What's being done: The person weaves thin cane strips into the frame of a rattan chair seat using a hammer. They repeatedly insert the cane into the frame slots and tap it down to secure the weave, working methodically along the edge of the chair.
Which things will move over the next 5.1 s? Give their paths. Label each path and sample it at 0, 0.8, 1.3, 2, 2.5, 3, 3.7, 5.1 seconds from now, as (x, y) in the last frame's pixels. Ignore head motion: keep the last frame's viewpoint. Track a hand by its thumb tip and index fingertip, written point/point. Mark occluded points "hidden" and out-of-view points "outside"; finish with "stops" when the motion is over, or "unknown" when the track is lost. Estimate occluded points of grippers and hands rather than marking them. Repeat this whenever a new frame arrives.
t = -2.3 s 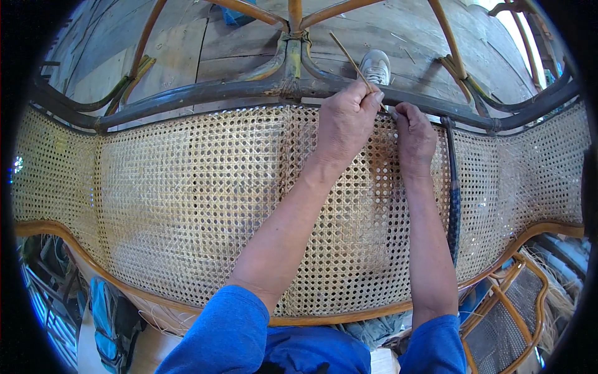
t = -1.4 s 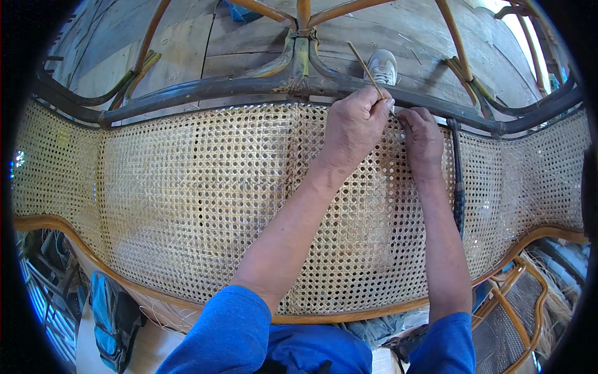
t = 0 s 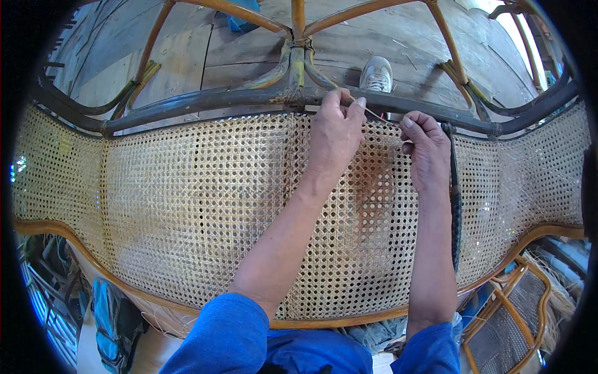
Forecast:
hammer with blue wrapped handle: (456, 194) (456, 194) (456, 194) (456, 194) (456, 194) (456, 194) (456, 194) (418, 194)
thin cane strip: (353, 99) (343, 106) (348, 89) (353, 81) (354, 80) (360, 79) (363, 83) (364, 82)
left hand: (360, 99)/(360, 105) (377, 126)/(365, 146) (360, 99)/(355, 101) (366, 99)/(363, 98) (371, 102)/(368, 102) (372, 103)/(369, 102) (365, 106)/(360, 102) (369, 116)/(363, 111)
right hand: (405, 120)/(404, 117) (404, 124)/(404, 118) (395, 122)/(395, 115) (393, 121)/(393, 110) (392, 126)/(389, 117) (396, 130)/(389, 117) (407, 129)/(401, 113) (413, 193)/(412, 199)

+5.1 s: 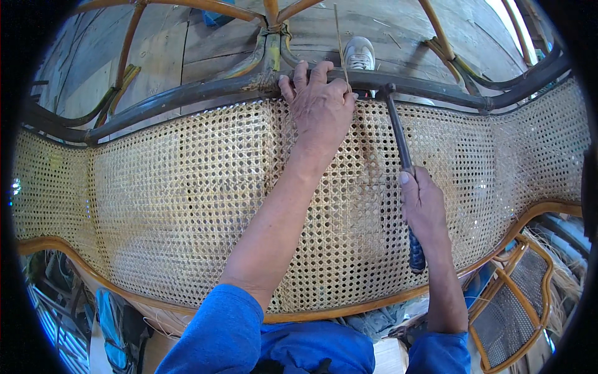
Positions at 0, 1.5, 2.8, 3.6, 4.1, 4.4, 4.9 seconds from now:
hammer with blue wrapped handle: (407, 173) (401, 172) (400, 177) (409, 177) (408, 180) (430, 185) (414, 181)
thin cane strip: (343, 61) (344, 67) (340, 69) (316, 66) (309, 77) (367, 81) (321, 78)
left hand: (350, 96)/(344, 91) (351, 98)/(347, 91) (356, 99)/(350, 91) (327, 92)/(334, 84) (335, 127)/(336, 105) (399, 134)/(383, 99) (387, 157)/(375, 120)
right hand: (403, 173)/(403, 180) (391, 168)/(400, 176) (395, 167)/(403, 176) (397, 166)/(405, 176) (397, 164)/(401, 175) (416, 167)/(416, 177) (399, 165)/(406, 172)

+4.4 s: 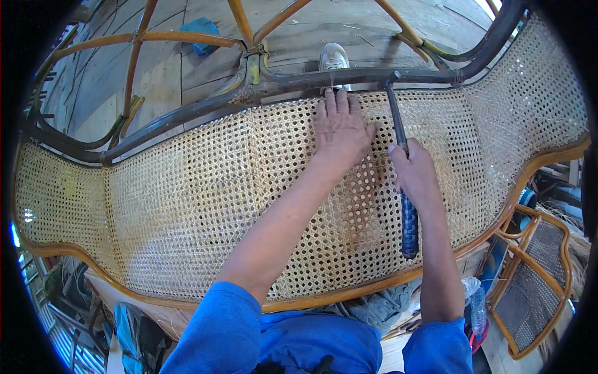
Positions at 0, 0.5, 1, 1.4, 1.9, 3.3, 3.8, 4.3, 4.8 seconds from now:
hammer with blue wrapped handle: (405, 159) (388, 158) (409, 158) (425, 152) (428, 160) stops
thin cane strip: (332, 79) (289, 84) (289, 84) (289, 84) (289, 84) (277, 83) (269, 83) (280, 89) (273, 88)
left hand: (373, 121)/(352, 93) (364, 144)/(346, 112) (359, 129)/(347, 113) (365, 94)/(356, 91) (352, 96)/(354, 93) (347, 91)/(345, 92) (339, 91)/(343, 90) (347, 92)/(345, 89) (347, 88)/(347, 81)
right hand: (392, 147)/(396, 158) (374, 148)/(385, 155) (397, 149)/(403, 155) (419, 148)/(426, 138) (443, 150)/(447, 140) (447, 244)/(446, 239) (448, 242)/(447, 237) (448, 243)/(448, 237) (449, 197)/(453, 185)

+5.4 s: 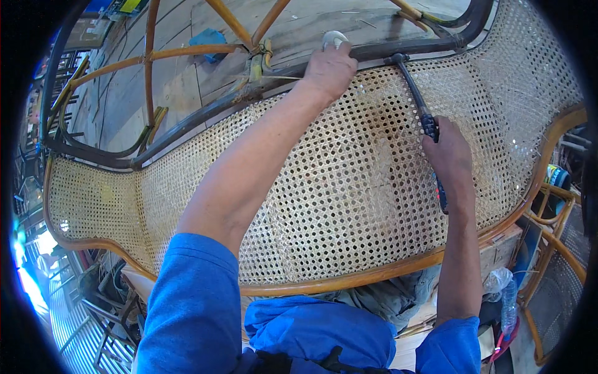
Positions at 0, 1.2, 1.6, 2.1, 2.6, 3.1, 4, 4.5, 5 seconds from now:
hammer with blue wrapped handle: (431, 129) (405, 131) (405, 133) (403, 126) (395, 131) (395, 133) (388, 132) (382, 133) (386, 130)
left hand: (345, 69)/(345, 65) (377, 116)/(354, 85) (375, 116)/(353, 85) (375, 116)/(354, 86) (374, 114)/(351, 86) (364, 116)/(342, 87) stops
right hand: (428, 137)/(437, 130) (393, 127)/(403, 131) (392, 125)/(404, 130) (389, 123)/(401, 131) (382, 122)/(397, 128) (383, 126)/(395, 131) (377, 127)/(390, 128) (370, 123)/(384, 128) (371, 119)/(384, 127)

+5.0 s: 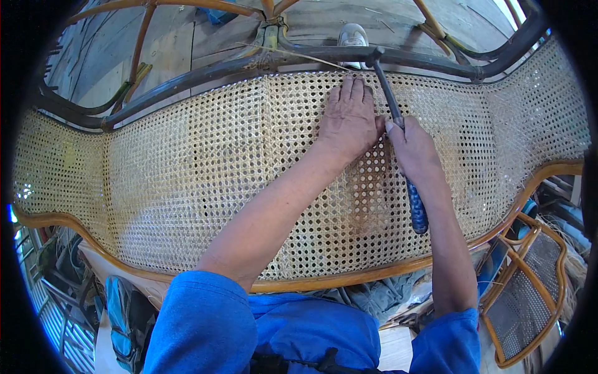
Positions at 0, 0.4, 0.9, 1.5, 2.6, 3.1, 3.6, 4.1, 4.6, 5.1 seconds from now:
hammer with blue wrapped handle: (403, 137) (402, 141) (395, 139) (394, 141) (430, 134) stops
bunch of short cane pieces: hidden hidden hidden hidden hidden hidden hidden (390, 290) (385, 271) (409, 261)
left hand: (378, 118)/(365, 85) (372, 117)/(359, 83) (369, 115)/(356, 83) (371, 116)/(357, 83) (348, 181)/(345, 148) (348, 178)/(344, 144) (353, 183)/(345, 149) (408, 248)/(428, 284) (404, 243)/(415, 260) (409, 265)/(405, 260)
right hand: (391, 123)/(397, 133) (389, 128)/(398, 135) (383, 125)/(391, 134) (385, 125)/(392, 131) (418, 291)/(420, 288) (415, 284)/(416, 281) (424, 288)/(422, 285) (398, 295)/(398, 287) (408, 282)/(406, 275) (411, 268)/(413, 258)

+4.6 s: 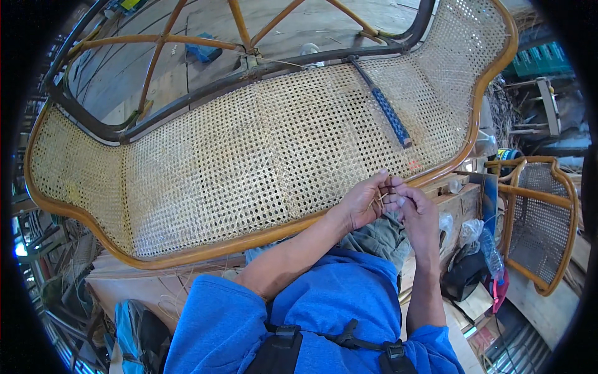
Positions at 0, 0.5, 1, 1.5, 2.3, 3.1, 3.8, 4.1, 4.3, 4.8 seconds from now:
bunch of short cane pieces: (379, 198) (395, 182) hidden hidden hidden hidden hidden hidden hidden hidden
left hand: (385, 169)/(401, 182) (394, 179)/(392, 183) (280, 81)/(283, 86) (291, 65)/(289, 68) (292, 65)/(291, 69) (292, 65)/(290, 69) (300, 67)/(298, 69) stops
right hand: (401, 198)/(398, 194) (400, 189)/(399, 182) (365, 126)/(362, 122) (318, 68)/(318, 63) stops

